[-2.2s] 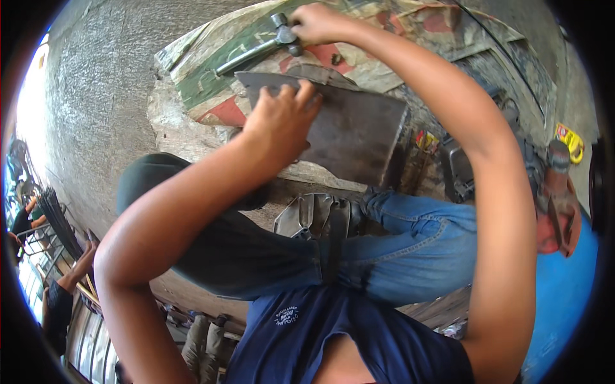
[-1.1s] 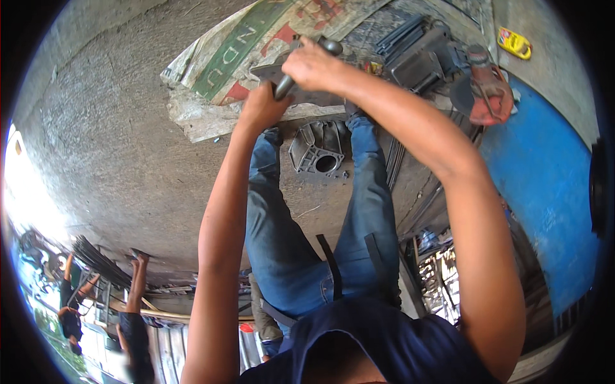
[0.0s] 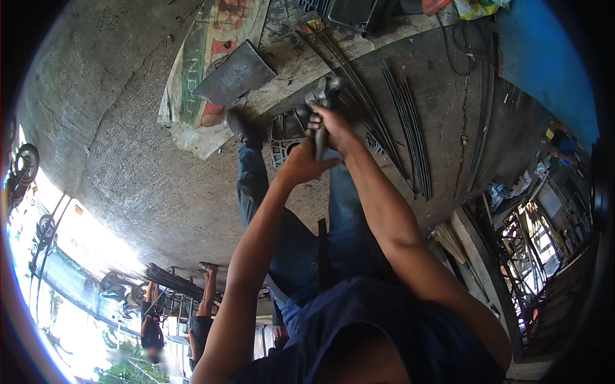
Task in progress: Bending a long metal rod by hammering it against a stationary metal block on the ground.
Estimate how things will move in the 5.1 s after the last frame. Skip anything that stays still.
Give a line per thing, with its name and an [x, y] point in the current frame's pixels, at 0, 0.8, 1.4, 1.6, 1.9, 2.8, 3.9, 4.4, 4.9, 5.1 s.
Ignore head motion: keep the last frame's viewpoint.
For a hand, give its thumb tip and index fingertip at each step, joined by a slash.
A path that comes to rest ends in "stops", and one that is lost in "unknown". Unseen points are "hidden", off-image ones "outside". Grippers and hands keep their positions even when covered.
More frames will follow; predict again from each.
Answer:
ball-peen hammer with metal handle: [322, 115] [283, 159] [303, 136] [295, 140] [269, 161] [271, 121] [248, 110] [271, 117] [293, 96] [287, 102]
dark flat steel plate: [236, 75] [236, 75] [236, 75] [236, 75] [236, 75] [240, 73] [238, 73] [239, 81] [248, 90] [246, 88]
left hand: [324, 155]/[309, 146] [199, 167]/[195, 159] [226, 157]/[220, 149] [218, 152]/[213, 143] [169, 164]/[166, 155] [226, 93]/[223, 81] [227, 70]/[227, 54] [252, 68]/[255, 57] [255, 74]/[259, 63] [252, 73]/[256, 62]
right hand: [310, 103]/[313, 110] [273, 138]/[282, 148] [293, 116]/[299, 127] [295, 115]/[298, 127] [273, 138]/[275, 149] [268, 108]/[271, 118] [252, 79]/[253, 83] [283, 89]/[278, 97] [290, 88]/[293, 93] [293, 88]/[303, 88]

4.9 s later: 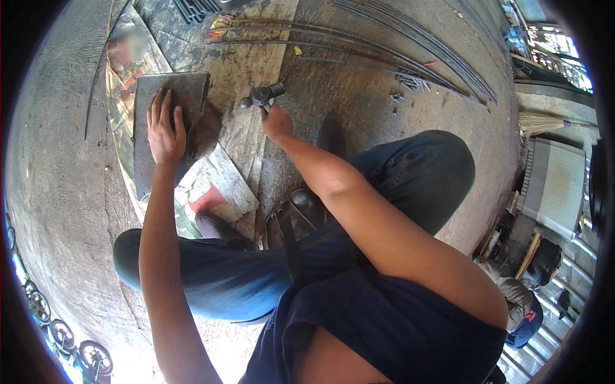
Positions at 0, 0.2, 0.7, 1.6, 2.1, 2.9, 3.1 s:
ball-peen hammer with metal handle: [268, 106] [267, 118] stops
long thin metal rod: hidden hidden [349, 66] [348, 20] [390, 64] [280, 26] [322, 37]
dark flat steel plate: [171, 125] [166, 125] [163, 121] [153, 155] stops
left hand: [178, 106]/[170, 89] [174, 109]/[168, 93] [179, 105]/[170, 90] [187, 5]/outside [177, 4]/outside [46, 179]/[46, 166] [62, 164]/[61, 154]
right hand: [263, 109]/[273, 113] [266, 105]/[275, 95] [332, 68]/[331, 60] [284, 4]/outside [367, 13]/[390, 3] [392, 37]/[370, 27] [455, 66]/[443, 41]

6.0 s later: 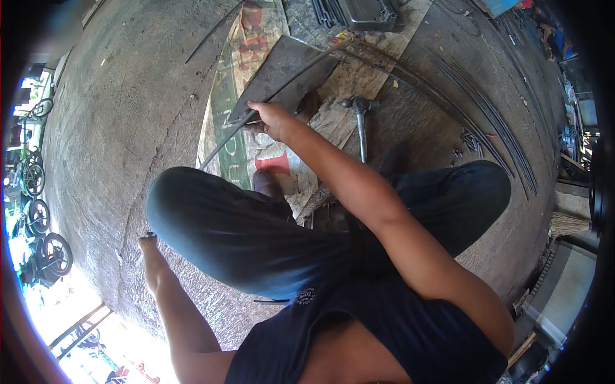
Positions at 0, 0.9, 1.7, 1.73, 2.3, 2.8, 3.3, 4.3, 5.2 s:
ball-peen hammer with metal handle: [361, 123] [361, 123] [363, 117] [364, 119] [363, 115] [383, 94] [432, 77] [417, 61] [302, 83]
long thin metal rod: [240, 125] [221, 100] [216, 187] [216, 187] [224, 169] [106, 148] [30, 253] [209, 166] [217, 176]
left hand: [141, 218]/[131, 216] [259, 60]/[252, 68] [215, 120]/[199, 122] [206, 116]/[190, 117] [209, 136]/[210, 137] [100, 121]/[108, 121] unknown
right hand: [243, 102]/[240, 108] [210, 126]/[222, 129] [357, 134]/[366, 129] [359, 135]/[368, 130] [359, 124]/[367, 128] [374, 90]/[370, 100] [410, 21]/[396, 23] [424, 35]/[405, 48] [297, 77]/[307, 93]

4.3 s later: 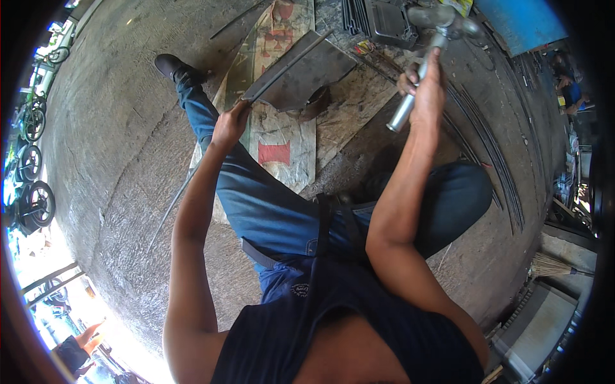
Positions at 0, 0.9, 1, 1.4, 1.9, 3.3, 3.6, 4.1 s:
ball-peen hammer with metal handle: [426, 63] [321, 74] [324, 75] [329, 75] [349, 77] [336, 68] [332, 72] [325, 69]
long thin metal rod: [216, 134] [220, 147] [217, 147] [203, 136] [183, 99] [207, 128] [208, 130] [220, 137]
left hand: [248, 110]/[247, 104] [252, 120]/[249, 115] [251, 120]/[248, 116] [237, 116]/[236, 109] [210, 85]/[210, 80] [232, 120]/[231, 118] [237, 116]/[234, 116] [241, 130]/[233, 131]
right hand: [436, 51]/[417, 60] [316, 70]/[321, 87] [319, 70]/[323, 88] [319, 69]/[323, 86] [312, 60]/[312, 82] [334, 64]/[336, 77] [327, 71]/[332, 83] [317, 67]/[326, 78]

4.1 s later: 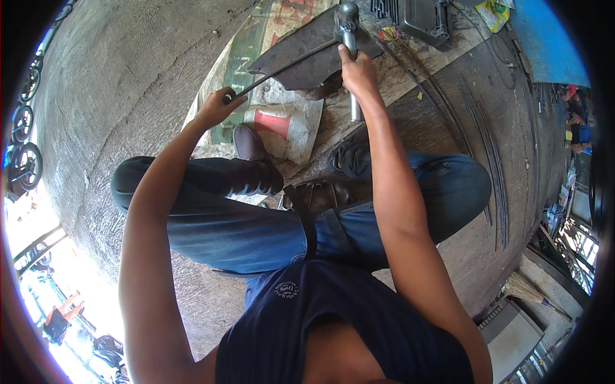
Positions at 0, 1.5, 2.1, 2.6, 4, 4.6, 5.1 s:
ball-peen hammer with metal handle: [352, 54] [361, 50] [347, 59] [347, 53] [360, 48] [362, 50] [370, 51]
long thin metal rod: [216, 108] [207, 100] [215, 109] [201, 104] [206, 112] [202, 106] [207, 114]
left hand: [241, 101]/[232, 101] [216, 100]/[203, 110] [225, 115]/[212, 115] [202, 108]/[186, 123] [204, 116]/[190, 132] [201, 109]/[189, 123] [206, 120]/[194, 133]
right hand: [340, 47]/[346, 61] [352, 44]/[354, 59] [338, 51]/[344, 65] [337, 46]/[342, 61] [357, 37]/[357, 57] [361, 39]/[351, 61] [370, 42]/[360, 63]

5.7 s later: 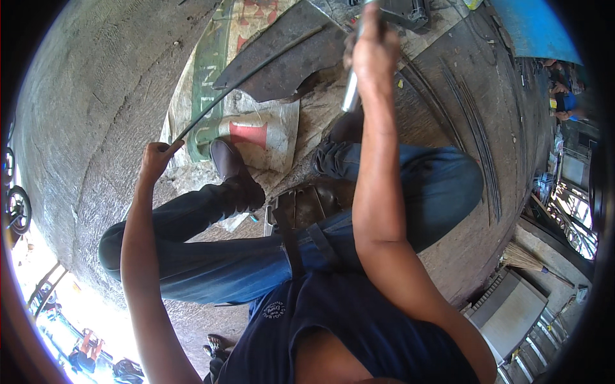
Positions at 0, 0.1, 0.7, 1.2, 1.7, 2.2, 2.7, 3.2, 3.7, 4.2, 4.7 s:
ball-peen hammer with metal handle: [363, 40] [380, 29] [328, 58] [335, 58] [339, 56] [324, 53] [326, 53] [305, 36] [299, 39] [310, 30] [488, 39]
long thin metal rod: [181, 136] [180, 138] [181, 140] [186, 140] [189, 144] [187, 144] [187, 143] [189, 143] [183, 155] [155, 110] [263, 8]
left hand: [182, 145]/[171, 156] [180, 145]/[170, 157] [182, 147]/[173, 160] [183, 146]/[180, 160] [188, 152]/[182, 163] [188, 150]/[183, 158] [187, 145]/[184, 152] [188, 146]/[185, 153] [147, 173]/[148, 183] [88, 186]/[91, 167] [109, 73]/[120, 47]
right hand: [369, 8]/[358, 33] outside/[373, 19] [324, 45]/[318, 71] [336, 44]/[328, 66] [337, 43]/[328, 70] [312, 43]/[313, 65] [315, 45]/[320, 63] [287, 40]/[298, 49] [280, 41]/[286, 44] [287, 24]/[295, 27] [469, 22]/[464, 21]

